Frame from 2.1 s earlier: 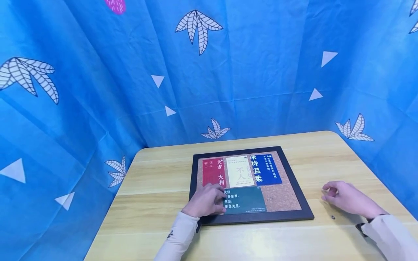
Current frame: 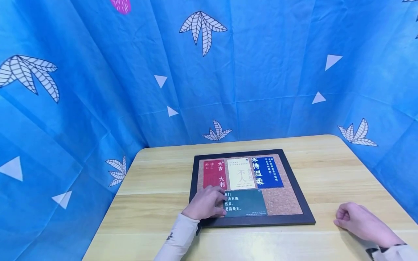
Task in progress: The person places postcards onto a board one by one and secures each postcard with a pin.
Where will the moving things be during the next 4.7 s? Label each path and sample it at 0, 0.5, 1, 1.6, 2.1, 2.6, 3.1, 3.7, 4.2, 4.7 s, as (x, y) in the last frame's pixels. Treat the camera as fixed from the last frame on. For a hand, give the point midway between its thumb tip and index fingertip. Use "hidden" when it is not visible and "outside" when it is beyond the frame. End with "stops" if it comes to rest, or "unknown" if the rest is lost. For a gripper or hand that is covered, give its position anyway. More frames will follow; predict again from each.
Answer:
small metal pushpin: hidden hidden hidden hidden (319, 203) (312, 200) (309, 194) (302, 187) (294, 181) (285, 179)
right hand: (334, 223) (337, 224) (334, 218) (326, 209) (318, 204) (311, 202) (307, 195) (301, 188) (293, 183) (283, 181)

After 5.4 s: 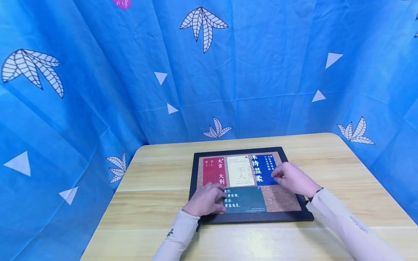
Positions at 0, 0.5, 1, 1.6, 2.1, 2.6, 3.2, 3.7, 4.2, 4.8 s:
small metal pushpin: (274, 178) (265, 182) (258, 186) (256, 186) hidden hidden hidden hidden hidden hidden
right hand: (271, 179) (263, 182) (258, 186) (255, 189) (254, 188) (256, 186) (258, 189) (256, 188) (259, 191) (259, 192)

